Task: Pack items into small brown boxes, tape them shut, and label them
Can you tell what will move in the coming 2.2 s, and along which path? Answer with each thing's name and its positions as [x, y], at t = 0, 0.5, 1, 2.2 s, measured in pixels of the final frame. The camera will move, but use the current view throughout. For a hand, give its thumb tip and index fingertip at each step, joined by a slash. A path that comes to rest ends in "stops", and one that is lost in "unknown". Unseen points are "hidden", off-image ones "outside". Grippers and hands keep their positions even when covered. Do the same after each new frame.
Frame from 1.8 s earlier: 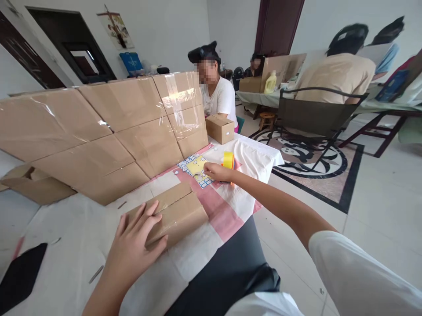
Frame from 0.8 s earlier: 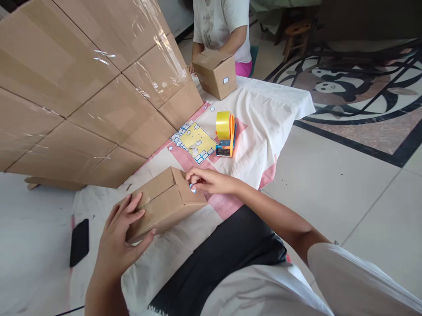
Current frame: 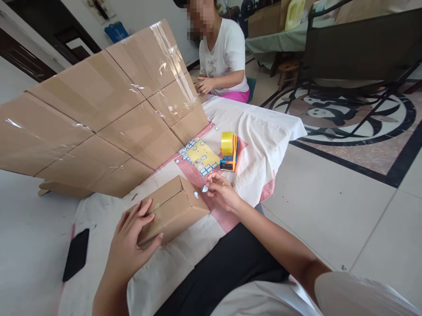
right hand: [205, 186]/[209, 180] [207, 188]/[208, 181] [199, 163]/[191, 161] [209, 207]/[199, 188]

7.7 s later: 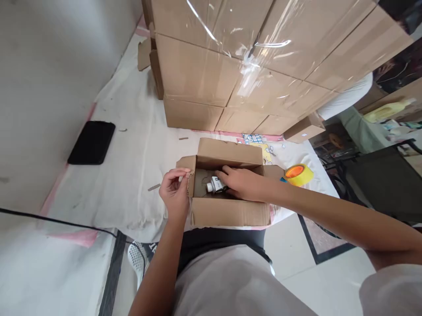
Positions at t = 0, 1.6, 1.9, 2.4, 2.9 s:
brown box with shiny yellowish tape: [228, 184] [240, 168] [233, 173] [239, 174] [232, 173]
green and white tube: [216, 185] [247, 171] [247, 171] hidden hidden
left hand: [189, 173]/[185, 176] [205, 180]/[191, 152] [199, 177]/[182, 153] [213, 180]/[222, 164] [238, 191]/[242, 173]
right hand: [228, 189]/[217, 176] [301, 181]/[260, 166] [273, 159]/[266, 146] [268, 175]/[255, 170] [312, 182]/[320, 181]

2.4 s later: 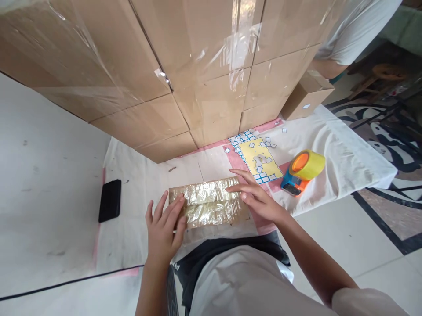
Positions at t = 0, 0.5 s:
left hand: [186, 217]/[187, 200] [219, 217]/[216, 197]
right hand: [239, 196]/[227, 192] [318, 176]/[333, 170]

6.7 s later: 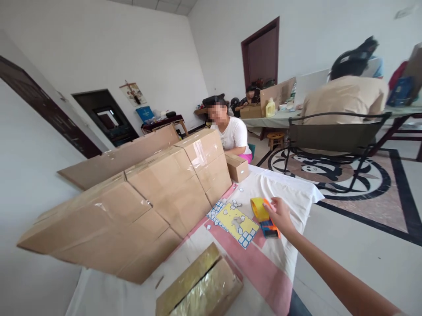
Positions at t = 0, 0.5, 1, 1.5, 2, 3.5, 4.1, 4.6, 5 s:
brown box with shiny yellowish tape: [200, 286] [200, 286] [200, 286] [180, 306] [188, 302] [207, 279] [217, 281] [217, 281] [203, 289]
small blue-edged white label: hidden hidden hidden hidden hidden [239, 243] [254, 224] [258, 234] [232, 259]
left hand: [216, 239]/[202, 224] outside/[195, 315] outside outside/[193, 292] outside/[194, 292] [230, 262]/[227, 254] [239, 226]/[238, 229] [235, 219]/[229, 213] [174, 263]/[167, 266]
right hand: [263, 205]/[267, 204] outside [202, 286]/[209, 291] [190, 277]/[192, 280] [202, 254]/[203, 251] [245, 229]/[246, 232] [256, 223]/[255, 222] [260, 235]/[258, 237] [233, 254]/[227, 246]

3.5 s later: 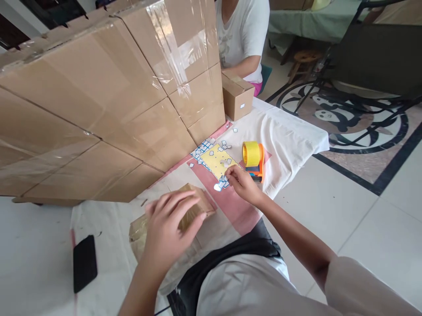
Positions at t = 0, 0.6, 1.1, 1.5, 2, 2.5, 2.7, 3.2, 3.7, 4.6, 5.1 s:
brown box with shiny yellowish tape: [170, 224] [185, 221] [185, 221] [176, 219] [178, 217] [177, 218] [176, 218] [180, 215] stops
small blue-edged white label: [219, 186] [241, 171] [242, 181] [209, 198] [205, 200] [202, 200] [202, 201] hidden hidden [207, 206] [208, 205]
left hand: [201, 209]/[200, 200] [223, 171]/[222, 172] [221, 162]/[216, 155] [145, 198]/[141, 198] [148, 212]/[148, 213] [149, 212]/[149, 214] [150, 212]/[150, 214] [152, 215]/[151, 213] unknown
right hand: [228, 175]/[229, 177] [243, 171]/[242, 169] [244, 182]/[241, 184] [210, 194]/[205, 188] [205, 199]/[199, 192] [207, 203]/[201, 201] [207, 205]/[199, 199] [209, 214]/[201, 197] [213, 204]/[203, 200] [208, 205]/[205, 204] [207, 203]/[207, 203]

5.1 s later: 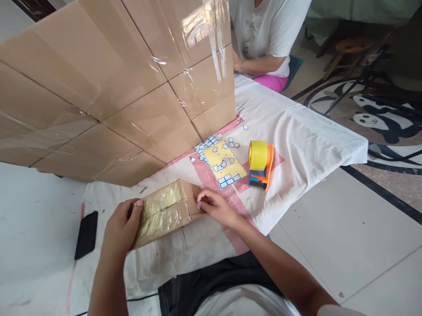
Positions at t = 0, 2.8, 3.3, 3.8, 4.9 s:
brown box with shiny yellowish tape: [168, 212] hidden [379, 129] [255, 87] [195, 106]
open brown cardboard box: hidden hidden hidden [24, 173] [31, 163]

